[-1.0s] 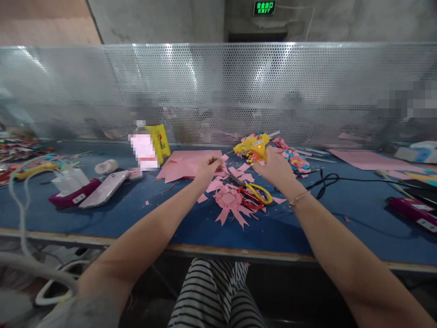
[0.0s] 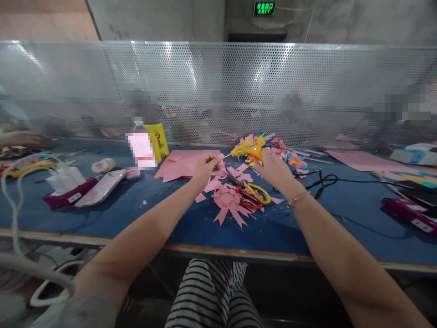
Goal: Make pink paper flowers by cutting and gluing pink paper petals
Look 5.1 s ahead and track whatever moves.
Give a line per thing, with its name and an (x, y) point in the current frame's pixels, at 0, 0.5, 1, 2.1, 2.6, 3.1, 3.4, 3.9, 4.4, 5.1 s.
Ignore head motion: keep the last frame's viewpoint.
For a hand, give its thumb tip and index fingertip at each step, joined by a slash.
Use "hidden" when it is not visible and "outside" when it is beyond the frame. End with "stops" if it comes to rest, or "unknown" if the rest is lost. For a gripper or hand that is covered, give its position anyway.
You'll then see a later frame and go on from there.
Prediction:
yellow hot glue gun: (250, 149) (246, 175) stops
pink paper flower: (227, 200) (227, 200) (227, 200) (227, 198) (227, 183) (229, 182) (229, 181) (231, 181) stops
small pink paper petal: (221, 158) (226, 155) (238, 155) (248, 156) (249, 159) (245, 159) (244, 166) (242, 167) hidden hidden
left hand: (222, 157)/(218, 161) (225, 163)/(227, 160) (235, 175)/(240, 158) (223, 190)/(231, 187) (222, 176)/(231, 167) unknown
right hand: (256, 162)/(260, 154) (254, 173)/(254, 170) (241, 160)/(246, 158) (252, 158)/(255, 157) (256, 158)/(259, 157) (250, 160)/(254, 157) (249, 159)/(250, 157) (243, 166)/(244, 164) stops

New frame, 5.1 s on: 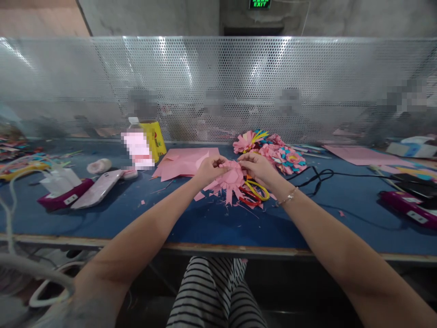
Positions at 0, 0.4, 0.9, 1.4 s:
pink paper flower: (231, 177) (231, 176) (226, 156) (226, 157)
right hand: (239, 164)/(239, 160) (239, 162)/(240, 160) (246, 167)/(239, 162) (243, 172)/(235, 167)

